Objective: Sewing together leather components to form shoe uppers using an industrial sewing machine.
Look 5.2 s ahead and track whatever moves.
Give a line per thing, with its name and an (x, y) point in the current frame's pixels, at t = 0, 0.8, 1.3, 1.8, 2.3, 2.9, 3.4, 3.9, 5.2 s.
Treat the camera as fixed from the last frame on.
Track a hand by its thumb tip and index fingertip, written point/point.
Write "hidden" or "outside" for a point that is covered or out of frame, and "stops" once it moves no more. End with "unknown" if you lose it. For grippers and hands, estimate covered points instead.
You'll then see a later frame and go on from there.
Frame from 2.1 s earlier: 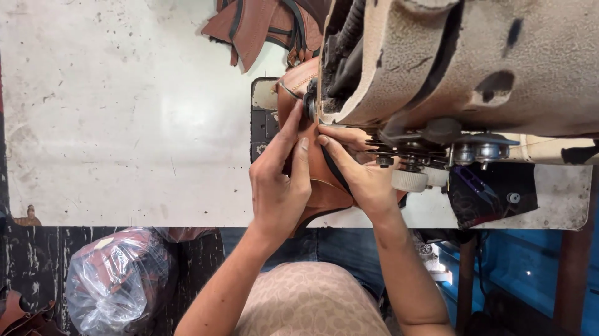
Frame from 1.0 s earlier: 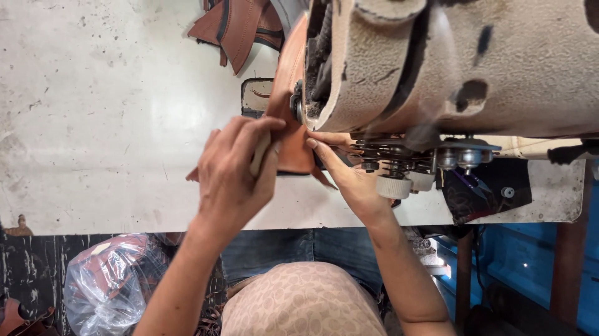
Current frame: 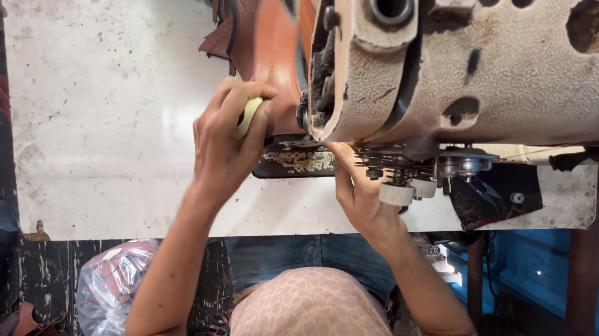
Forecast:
purple thread snips: (485, 190) (485, 190) (485, 190) (485, 190) (485, 190) (485, 190) (485, 190) (485, 190) (462, 209)
brown leather upper piece: (276, 70) (273, 50) (273, 50) hidden hidden hidden hidden hidden hidden
brown leather upper piece: hidden (255, 144) (270, 118) (282, 94) (284, 66) (284, 66) (284, 66) (284, 66) hidden
brown leather upper piece: hidden (388, 205) (382, 207) (379, 208) (357, 191) (310, 186) (297, 159) (295, 149) hidden
left hand: (267, 104)/(270, 95) (279, 168)/(278, 163) (313, 195)/(266, 157) (284, 167)/(263, 127) (294, 167)/(277, 136) (293, 162)/(286, 128) (288, 190)/(286, 183) (276, 167)/(278, 156) (270, 234)/(263, 221)
right hand: (343, 157)/(336, 142) (313, 157)/(312, 142) (319, 157)/(315, 143) (384, 151)/(377, 139) (346, 183)/(392, 163) (319, 154)/(317, 139) (322, 154)/(318, 141) (322, 155)/(316, 144) (468, 189)/(473, 183)

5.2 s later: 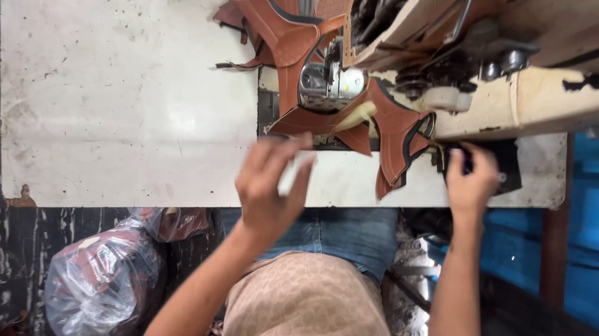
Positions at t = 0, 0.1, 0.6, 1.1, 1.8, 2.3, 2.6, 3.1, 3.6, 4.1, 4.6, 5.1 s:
purple thread snips: (465, 163) (454, 159) (462, 171) (244, 132) (254, 103) (275, 125) (287, 120) (291, 117) (286, 116) (279, 120) (269, 95) (279, 66)
brown leather upper piece: (332, 124) (332, 124) (332, 124) (332, 124) (332, 124) (289, 124) (281, 108) (283, 110) (283, 109) (285, 109) (323, 131) (323, 131)
thin sewing thread: hidden hidden hidden hidden hidden (318, 116) (319, 116) (320, 113) (318, 107) (317, 106) (321, 101) hidden
left hand: (309, 152)/(308, 134) (307, 98)/(305, 74) (304, 89)/(309, 89) (249, 125)/(262, 117) (272, 126)/(269, 98) (295, 137)/(287, 107) (303, 137)/(302, 111) (305, 138)/(303, 111) (305, 136)/(301, 107) (306, 136)/(295, 108) (301, 117)/(293, 93) (319, 71)/(314, 54)
right hand: (468, 150)/(471, 146) (450, 156)/(457, 146) (460, 173)/(463, 161) (304, 141)/(307, 130) (340, 107)/(344, 83) (335, 118)/(325, 118) (333, 119)/(325, 116) (333, 115)/(326, 114) (327, 111)/(323, 109) (328, 107)/(323, 106) (329, 104)/(326, 103) (320, 108)/(320, 103)

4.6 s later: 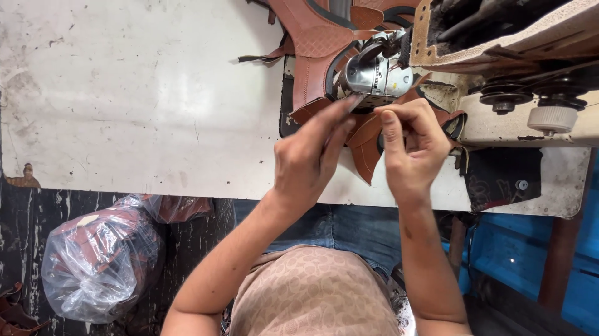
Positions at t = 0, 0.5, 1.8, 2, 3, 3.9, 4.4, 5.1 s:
purple thread snips: (344, 110) (366, 80) (352, 75) (332, 61) (353, 74) (367, 88) (348, 77) (330, 87)
left hand: (355, 126)/(351, 100) (389, 79)/(386, 59) (375, 76)/(373, 67) (373, 84)/(372, 86) (353, 68)/(343, 93) (373, 88)/(379, 66) (386, 75)/(381, 77) (320, 85)/(328, 78)
right hand: (383, 113)/(380, 111) (374, 116)/(375, 112) (337, 178)/(338, 176) (342, 179)/(344, 177) (373, 152)/(369, 151) (394, 161)/(387, 160) (566, 153)/(597, 137) (560, 139)/(581, 108)

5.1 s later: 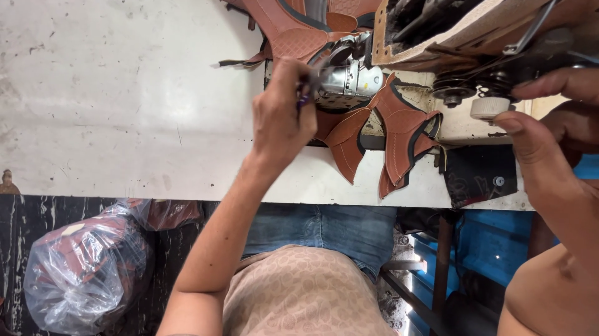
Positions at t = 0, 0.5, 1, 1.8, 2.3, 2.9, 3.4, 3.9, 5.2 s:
purple thread snips: (307, 89) (278, 104) (340, 78) (307, 75) (76, 135) (294, 102) (330, 88) (332, 82) (297, 97)
thin sewing thread: hidden hidden hidden hidden (173, 112) (220, 80) stops
left hand: (298, 87)/(304, 80) (287, 96)/(285, 87) (349, 83)/(349, 72) (292, 76)/(293, 74) (80, 153)/(78, 146) (294, 90)/(299, 70) (346, 86)/(340, 70) (345, 82)/(338, 69) (302, 79)/(302, 70)
right hand: (504, 122)/(522, 95) (511, 149)/(497, 131) (525, 149)/(504, 142) (524, 143)/(498, 127) (518, 142)/(499, 126) (389, 171)/(389, 163) (377, 122)/(375, 119) (366, 74)/(370, 62) (376, 80)/(375, 65)

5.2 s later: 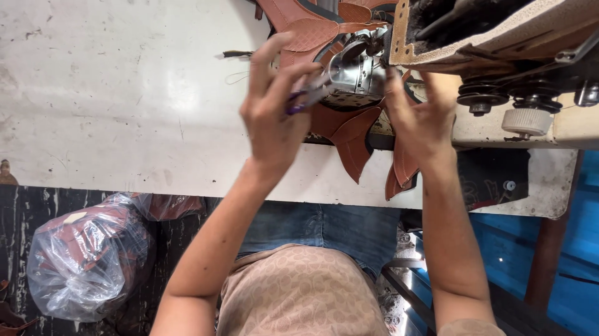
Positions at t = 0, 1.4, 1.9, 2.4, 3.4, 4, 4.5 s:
purple thread snips: (309, 96) (367, 132) (353, 111) (338, 83) (342, 82) (350, 83) (355, 87)
thin sewing thread: (234, 78) (400, 112) hidden hidden hidden hidden hidden
left hand: (315, 77)/(316, 67) (394, 140)/(393, 117) (366, 109)/(364, 90) (350, 75)/(347, 50) (345, 73)/(342, 50) (348, 79)/(342, 51) (356, 81)/(345, 56)
right hand: (392, 80)/(392, 64) (411, 116)/(406, 113) (383, 103)/(382, 86) (382, 69)/(387, 61) (374, 64)/(376, 51) (381, 73)/(387, 64) (383, 82)/(392, 73)

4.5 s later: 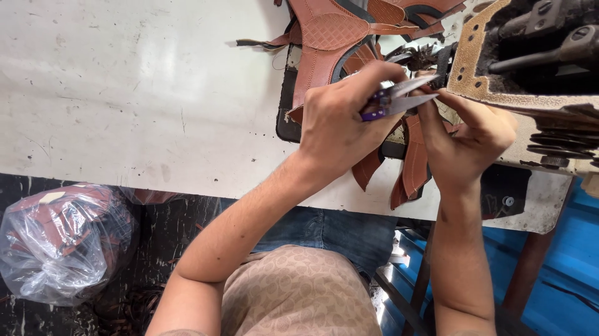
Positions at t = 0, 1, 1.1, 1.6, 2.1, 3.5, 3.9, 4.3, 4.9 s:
purple thread snips: (395, 100) (325, 183) (319, 158) (330, 208) (349, 164) (511, 195) stops
brown leather upper piece: (328, 33) (328, 33) (328, 33) (328, 33) (328, 33) (328, 33) (342, 22) (336, 50) (468, 7)
brown leather upper piece: (369, 166) (369, 166) (369, 166) (369, 166) (369, 166) (369, 166) (374, 122) (374, 165) (421, 121)
left hand: (409, 101)/(402, 73) (355, 187)/(357, 185) (362, 156)/(365, 145) (361, 207)/(373, 200) (417, 170)/(427, 135) (377, 172)/(363, 165) (329, 76)/(335, 81) (325, 122)/(325, 115) (433, 55)/(420, 12)
right hand: (429, 100)/(441, 92) (393, 167)/(382, 141) (403, 159)/(386, 136) (428, 188)/(416, 175) (448, 279)/(454, 277) (404, 137)/(422, 127) (397, 136)/(400, 134) (392, 134)/(397, 117) (466, 122)/(457, 116)

